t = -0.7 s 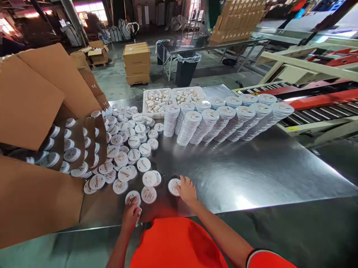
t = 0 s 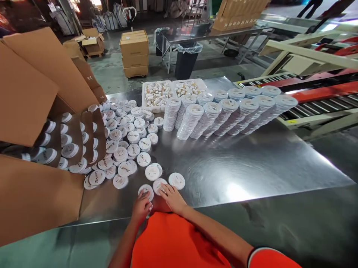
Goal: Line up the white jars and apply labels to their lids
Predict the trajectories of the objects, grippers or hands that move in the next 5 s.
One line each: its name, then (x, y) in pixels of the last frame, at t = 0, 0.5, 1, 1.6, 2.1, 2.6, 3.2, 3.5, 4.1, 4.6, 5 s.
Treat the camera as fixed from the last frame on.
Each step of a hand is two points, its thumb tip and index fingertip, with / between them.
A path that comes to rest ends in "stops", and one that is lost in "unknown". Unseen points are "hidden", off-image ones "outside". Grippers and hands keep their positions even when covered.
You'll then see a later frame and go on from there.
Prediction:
white round jar: (160, 186) (153, 203) (153, 204) (161, 189) stops
white round jar: (177, 181) (177, 181) (177, 181) (177, 181) (177, 181) (177, 179) (176, 189) stops
white round jar: (152, 173) (152, 173) (152, 173) (152, 173) (152, 173) (152, 173) (152, 173) (152, 173) (152, 172) (194, 183) (191, 185)
strip of sticker labels: (142, 208) (144, 205) hidden hidden hidden hidden hidden hidden hidden (154, 209) (154, 210)
left hand: (148, 203)/(150, 208) (144, 198)/(143, 203) (142, 210)/(143, 216) (145, 211)/(146, 218) (146, 212)/(146, 219) (150, 208)/(150, 214) (155, 208)/(155, 215) (155, 209)/(155, 215) (155, 206)/(155, 212) stops
right hand: (165, 198)/(157, 191) (154, 201)/(149, 192) (147, 205)/(142, 201) (165, 199)/(159, 194) (161, 199)/(159, 185) (171, 186)/(174, 174) (176, 184)/(183, 186) (180, 184)/(184, 187) (150, 181)/(152, 166) (197, 191)/(192, 175) (187, 186)/(187, 170)

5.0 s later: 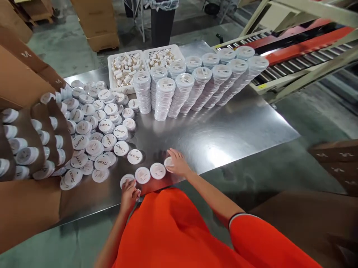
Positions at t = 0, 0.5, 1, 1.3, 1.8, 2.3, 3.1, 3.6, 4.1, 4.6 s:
white round jar: (135, 156) (135, 153) (183, 145) (183, 146) (184, 157) stops
strip of sticker labels: (138, 194) (134, 194) (129, 196) (138, 200) (145, 197) (142, 195) (152, 203) (177, 190) (195, 182) hidden
left hand: (137, 190)/(137, 197) (133, 190)/(134, 196) (130, 194)/(129, 199) (133, 197)/(133, 203) (134, 196)/(134, 201) (126, 205)/(128, 208) (150, 203)/(152, 202) (178, 191)/(177, 198) (191, 175)/(187, 186) (192, 177)/(192, 177)
right hand: (166, 165)/(166, 151) (137, 161)/(134, 150) (185, 137)/(188, 141) (182, 153)/(180, 141) (187, 166)/(177, 151) (179, 164)/(176, 149) (154, 204)/(157, 206) (180, 190)/(181, 191) (196, 170)/(196, 173) (193, 159)/(194, 162)

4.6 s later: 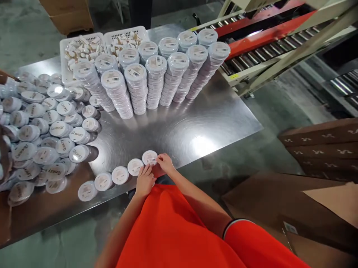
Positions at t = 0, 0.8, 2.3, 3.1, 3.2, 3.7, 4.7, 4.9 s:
strip of sticker labels: hidden hidden (140, 177) hidden hidden hidden (120, 192) (118, 193)
left hand: (154, 177)/(155, 177) (152, 178)/(155, 178) (141, 178)/(141, 175) (139, 184)/(141, 186) (138, 184)/(142, 185) (138, 183)/(142, 182) (118, 192)/(119, 195) (115, 191)/(117, 198)
right hand: (157, 159)/(157, 161) (157, 159)/(156, 161) (142, 179)/(142, 174) (141, 165)/(141, 168) (141, 165)/(141, 168) (138, 167)/(143, 163) (119, 190)/(122, 189) (119, 190)/(121, 189)

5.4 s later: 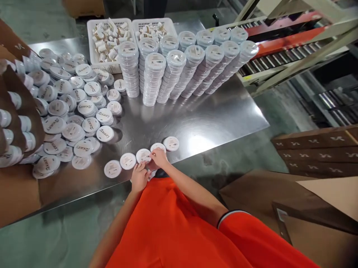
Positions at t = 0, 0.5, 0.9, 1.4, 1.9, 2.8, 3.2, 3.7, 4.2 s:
strip of sticker labels: (151, 175) (148, 173) (147, 172) (145, 170) (134, 177) hidden hidden hidden (122, 179)
left hand: (149, 171)/(150, 176) (148, 172)/(150, 174) (147, 172)/(151, 173) (140, 165)/(142, 164) (132, 176)/(133, 179) (133, 176)/(135, 177) (133, 175)/(136, 176) (133, 175)/(135, 179) (116, 176)/(121, 175)
right hand: (151, 155)/(151, 157) (149, 155)/(149, 156) (148, 156)/(151, 152) (143, 166)/(143, 164) (133, 175)/(135, 174) (133, 159)/(134, 161) (133, 159)/(134, 161) (133, 157)/(135, 157) (121, 178)/(120, 175)

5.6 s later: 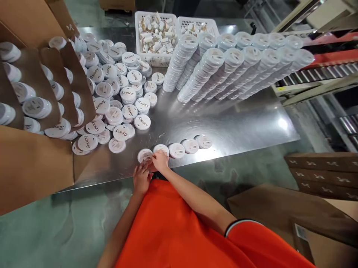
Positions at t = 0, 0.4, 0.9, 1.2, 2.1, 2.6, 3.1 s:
white round jar: (161, 151) (161, 151) (161, 151) (161, 151) (161, 151) (161, 151) (154, 147)
strip of sticker labels: hidden hidden hidden (150, 176) (157, 182) (156, 186) (143, 193)
left hand: (150, 173)/(151, 174) (149, 173)/(150, 175) (149, 172)/(150, 176) (151, 170)/(150, 178) (151, 181)/(149, 185) (145, 190)/(146, 196) (133, 203)/(136, 206)
right hand: (152, 156)/(151, 159) (150, 156)/(152, 157) (153, 153)/(153, 154) (184, 146)/(184, 143) (192, 152)/(190, 142) (178, 159)/(177, 145) (154, 157)/(151, 145)

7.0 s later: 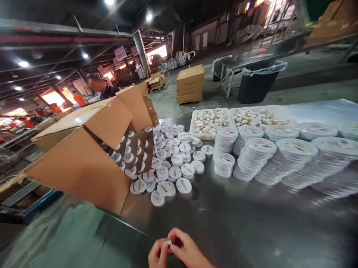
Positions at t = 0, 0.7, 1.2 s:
strip of sticker labels: (169, 243) (160, 258) (165, 256)
right hand: (168, 247)/(169, 243) (159, 252)/(162, 256) outside

